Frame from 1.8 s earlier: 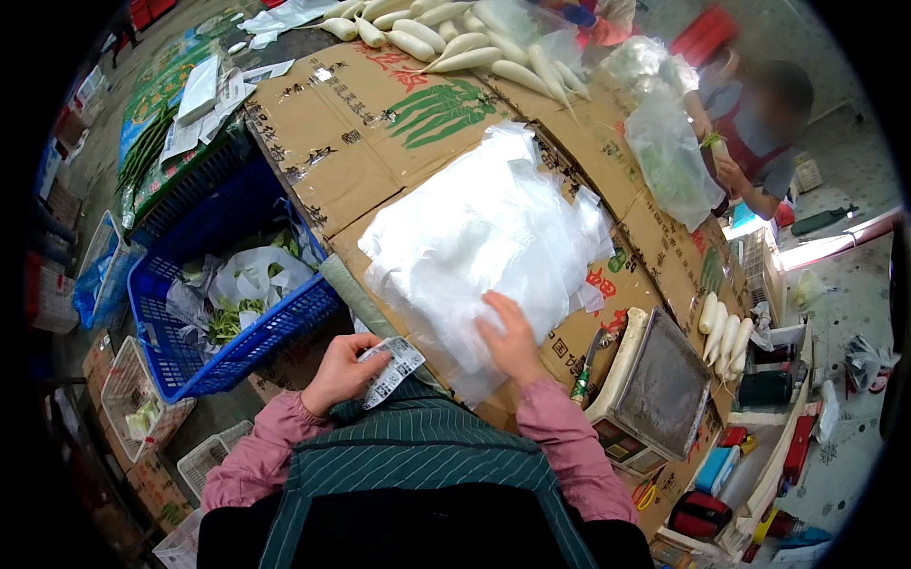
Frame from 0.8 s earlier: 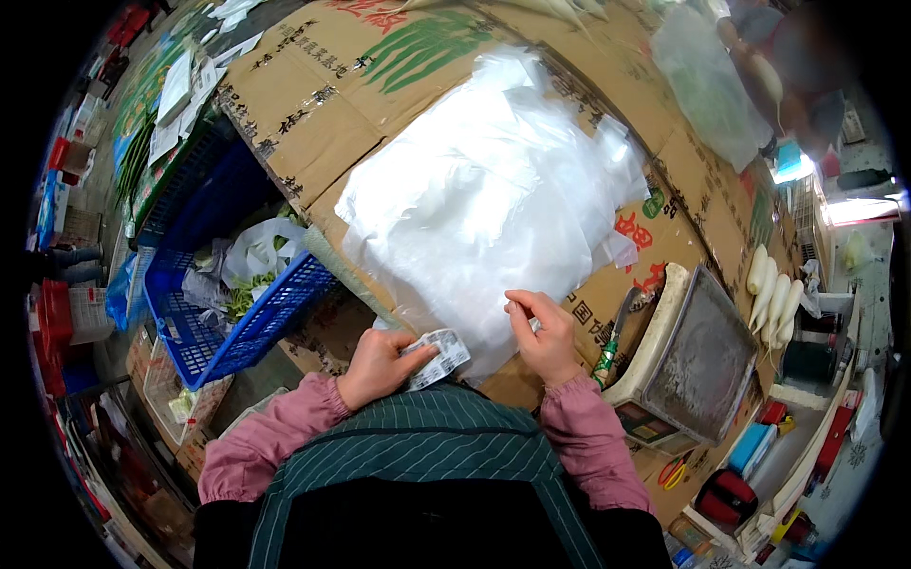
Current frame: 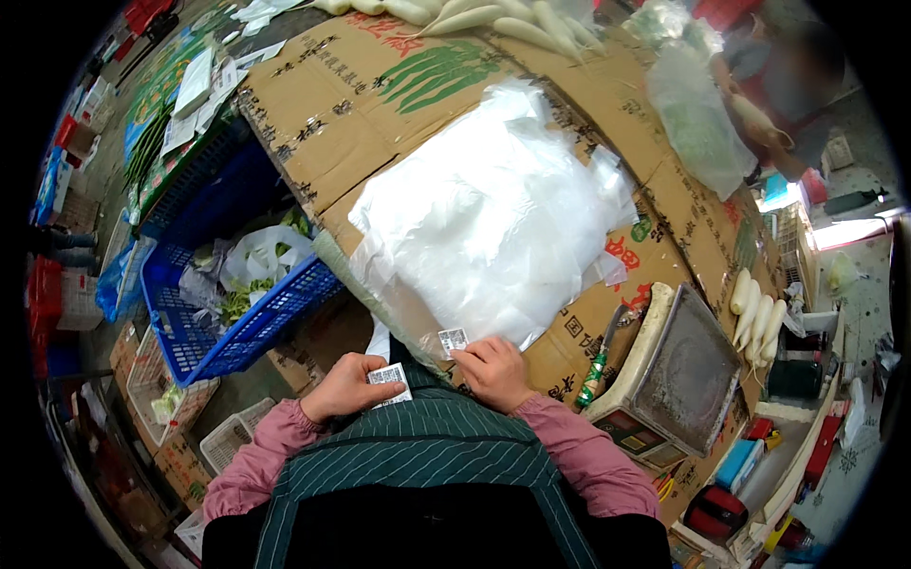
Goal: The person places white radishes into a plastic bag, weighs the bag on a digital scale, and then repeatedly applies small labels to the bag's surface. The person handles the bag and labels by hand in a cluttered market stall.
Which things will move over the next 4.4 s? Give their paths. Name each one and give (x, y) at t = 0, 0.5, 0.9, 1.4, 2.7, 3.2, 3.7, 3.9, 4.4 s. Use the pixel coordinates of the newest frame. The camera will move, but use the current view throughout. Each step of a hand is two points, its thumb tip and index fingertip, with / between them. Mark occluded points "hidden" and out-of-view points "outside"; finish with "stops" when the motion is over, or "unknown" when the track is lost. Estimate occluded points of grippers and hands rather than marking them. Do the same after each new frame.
strip of barcode labels: (389, 384) (380, 379) (378, 357) (380, 346) (408, 311) (362, 373) (432, 333) (399, 357) (380, 380)
stack of white plastic bags: (484, 228) (484, 228) (484, 228) (484, 228) (471, 234) (454, 240) stops
thin white plastic bag: (477, 242) (575, 209) (747, 314) (705, 441) hidden hidden hidden hidden hidden
thin white plastic bag: hidden hidden hidden hidden hidden (449, 243) (454, 239) (450, 238) (480, 230)
left hand: (400, 391)/(389, 391) (386, 384)/(387, 383) (388, 355)/(391, 352) (390, 338)/(395, 331) (416, 289)/(423, 292) (364, 359)/(377, 347) (440, 321)/(412, 325) (406, 354)/(393, 345) (390, 372)/(396, 368)
right hand: (458, 365)/(458, 350) (676, 237)/(665, 232) (764, 408)/(759, 394) (703, 482)/(716, 492) (573, 253)/(599, 226) (447, 342)/(452, 320) (450, 344)/(454, 329) (444, 348)/(450, 338) (551, 257)/(545, 257)

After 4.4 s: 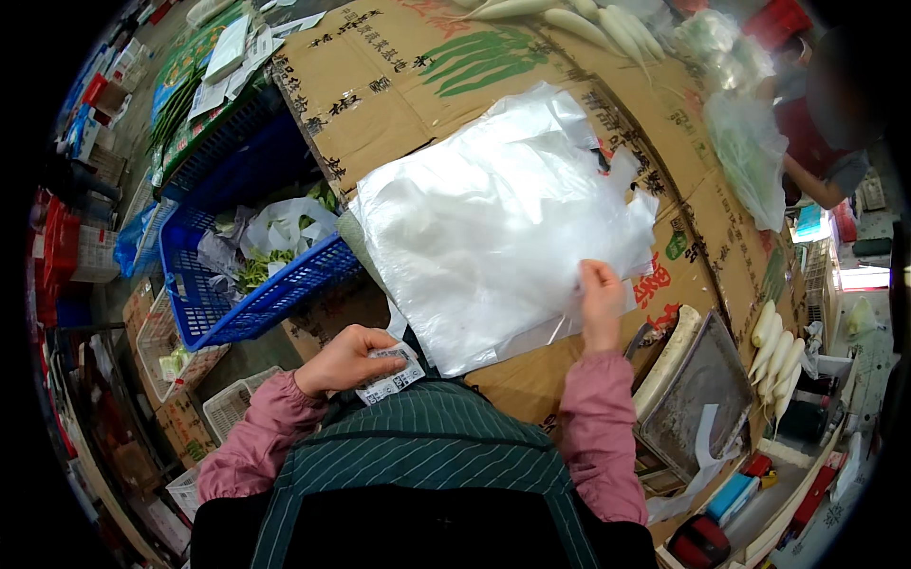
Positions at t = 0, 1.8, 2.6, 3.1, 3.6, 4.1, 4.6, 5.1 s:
strip of barcode labels: (390, 373) (445, 341) (396, 373) (402, 362) (406, 359) (403, 349) (395, 354) (396, 353)
thin white plastic bag: (512, 228) (585, 234) (585, 234) hidden hidden hidden hidden hidden
thin white plastic bag: hidden (468, 246) (470, 250) (582, 214) (578, 223) (602, 240) (591, 250) (605, 252)
left hand: (401, 366)/(408, 362) (455, 335)/(428, 325) (405, 375)/(407, 370) (414, 353)/(412, 345) (409, 351)/(415, 343) (410, 346)/(413, 344) (405, 346)/(406, 344) (408, 343)/(411, 337)
right hand: (582, 265)/(576, 263) (473, 348)/(480, 335) (475, 340)/(477, 338) (683, 254)/(693, 250) (572, 262)/(576, 268) (592, 302)/(587, 308) (569, 337)/(570, 338) (602, 347)/(606, 330)

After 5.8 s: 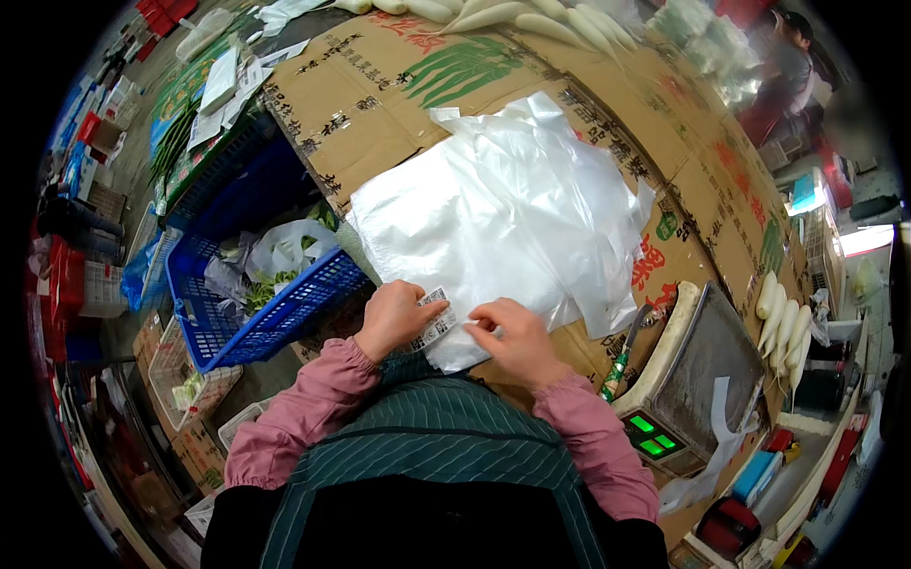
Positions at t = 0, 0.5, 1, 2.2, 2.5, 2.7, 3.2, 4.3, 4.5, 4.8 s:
strip of barcode labels: (431, 319) (391, 349) (401, 367) (378, 357) (397, 359) (395, 360) (396, 355) (377, 360) (412, 351) (414, 328)
thin white plastic bag: (453, 245) (448, 245) (469, 236) (557, 211) hidden hidden hidden hidden hidden hidden
thin white plastic bag: hidden hidden hidden (446, 251) (473, 228) (560, 196) (557, 218) hidden hidden hidden
left hand: (441, 308)/(412, 315) (394, 351)/(398, 347) (405, 361)/(413, 354) (386, 352)/(391, 351) (407, 352)/(413, 352) (407, 348)/(417, 344) (406, 347)/(418, 341) (385, 347)/(398, 335) (419, 335)/(412, 333) (428, 314)/(400, 316)
right hand: (471, 331)/(478, 319) (455, 332)/(456, 328) (520, 291)/(513, 283) (462, 316)/(460, 310) (525, 278)/(517, 277) (628, 251)/(623, 247) (463, 343)/(475, 332) (499, 290)/(504, 263) stops

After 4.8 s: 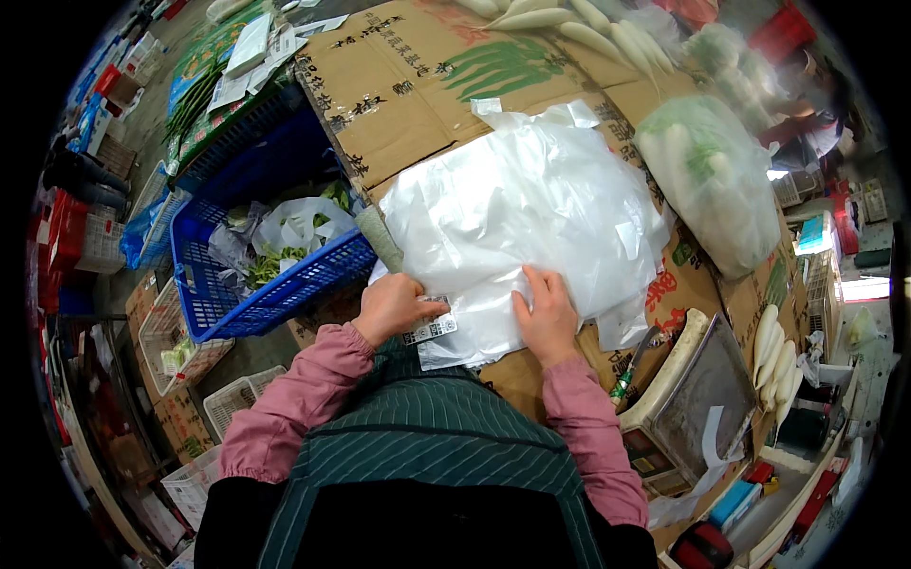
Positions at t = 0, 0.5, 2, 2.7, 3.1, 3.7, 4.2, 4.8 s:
strip of barcode labels: (428, 321) (370, 357) (398, 357) (415, 330) (453, 315) (415, 353) (449, 315) (413, 350)
thin white plastic bag: (473, 256) (476, 254) (601, 223) (593, 231) (593, 231) hidden hidden hidden
thin white plastic bag: hidden hidden hidden (466, 248) (467, 243) (493, 235) (550, 232) hidden
thin white plastic bag: hidden hidden hidden hidden hidden hidden (459, 247) (523, 222)
left hand: (444, 310)/(414, 308) (387, 355)/(383, 356) (405, 347)/(418, 342) (424, 309)/(424, 307) (460, 305)/(434, 301) (425, 340)/(430, 334) (460, 307)/(433, 303) (428, 332)/(432, 326)
right hand: (517, 295)/(525, 272) (455, 329)/(449, 317) (655, 252)/(679, 239) (560, 317)/(565, 301) (473, 334)/(478, 322) (550, 285)/(546, 286) (472, 337)/(479, 321) (608, 271)/(603, 268)

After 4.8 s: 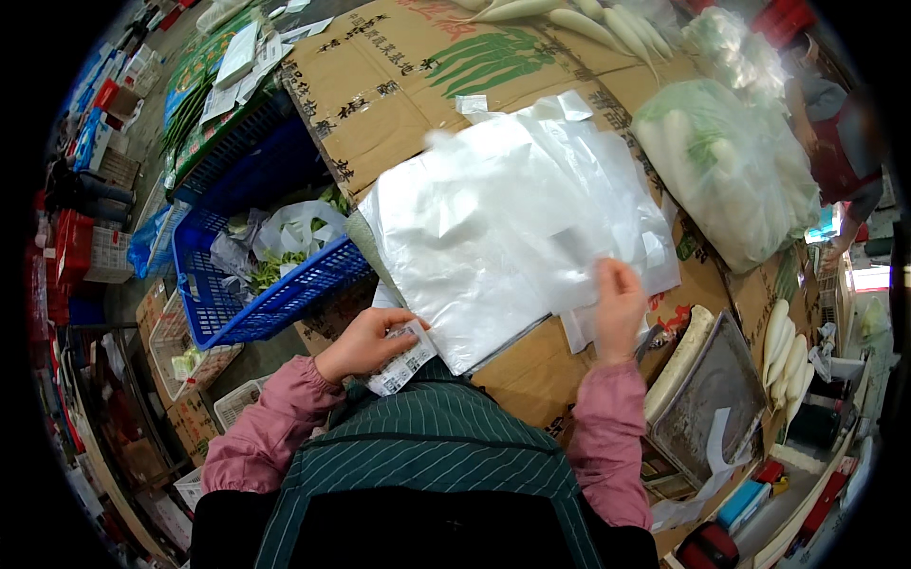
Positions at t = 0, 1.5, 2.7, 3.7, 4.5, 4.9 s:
strip of barcode labels: (403, 357) (441, 314) (433, 321) (435, 314) (375, 352) (435, 315)
thin white plastic bag: (512, 220) (561, 216) hidden hidden hidden hidden
thin white plastic bag: hidden hidden hidden (451, 245) (577, 207) (564, 208)
left hand: (416, 339)/(421, 331) (450, 303)/(422, 303) (438, 320)/(411, 304) (446, 305)/(418, 299) (383, 345)/(384, 340) (445, 307)/(419, 301)
right hand: (603, 269)/(598, 266) (495, 320)/(500, 302) (458, 338)/(464, 321) (459, 335)/(465, 316) (657, 256)/(654, 251) (455, 341)/(461, 322)

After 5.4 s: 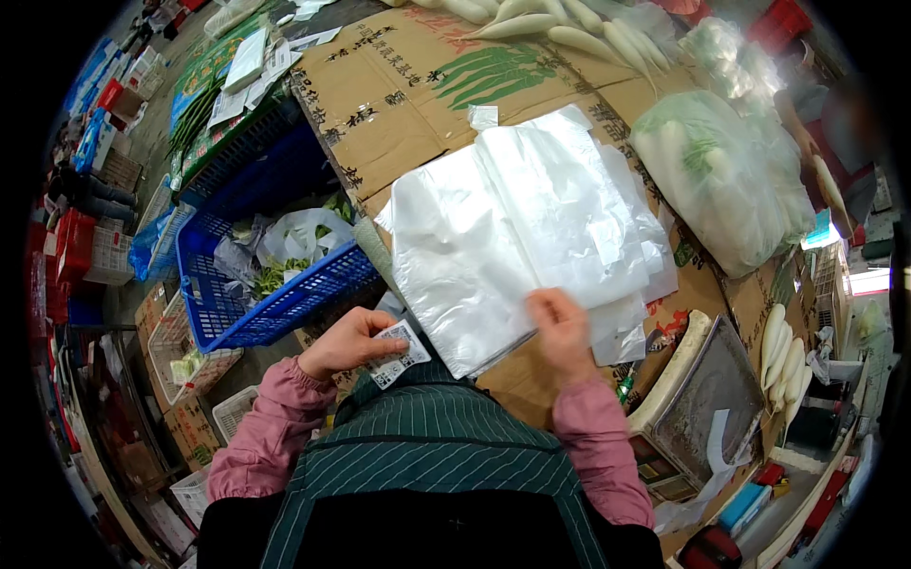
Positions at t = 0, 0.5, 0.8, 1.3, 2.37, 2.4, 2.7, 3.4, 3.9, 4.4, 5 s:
strip of barcode labels: (397, 354) (443, 320) (392, 340) (429, 336) (446, 324) (447, 322) (404, 338) (447, 316) (387, 350) (442, 330) (386, 348)
thin white plastic bag: (477, 242) (566, 217) (566, 217) hidden hidden hidden hidden hidden hidden hidden hidden
thin white plastic bag: hidden (463, 249) (465, 254) (576, 216) hidden hidden hidden hidden hidden hidden hidden
thin white plastic bag: hidden hidden hidden hidden (465, 251) (465, 251) (464, 253) (567, 220) (567, 220) hidden hidden
thin white plastic bag: hidden hidden hidden hidden hidden hidden hidden (460, 253) (461, 254) (562, 222) (562, 222)
left hand: (404, 345)/(408, 344) (451, 310)/(429, 307) (404, 337)/(402, 334) (439, 322)/(436, 319) (453, 315)/(441, 315) (455, 312)/(439, 312) (417, 336)/(410, 325) (460, 307)/(436, 306) (399, 348)/(399, 346) (451, 318)/(438, 316) (396, 347)/(396, 346)
right hand: (537, 301)/(533, 299) (467, 339)/(476, 323) (464, 336)/(468, 331) (632, 270)/(636, 264) (578, 286)/(581, 279) (531, 305)/(536, 295) (460, 337)/(466, 330) (507, 319)/(514, 299) (464, 338)/(466, 332) (563, 298)/(569, 284) (489, 328)/(485, 323)

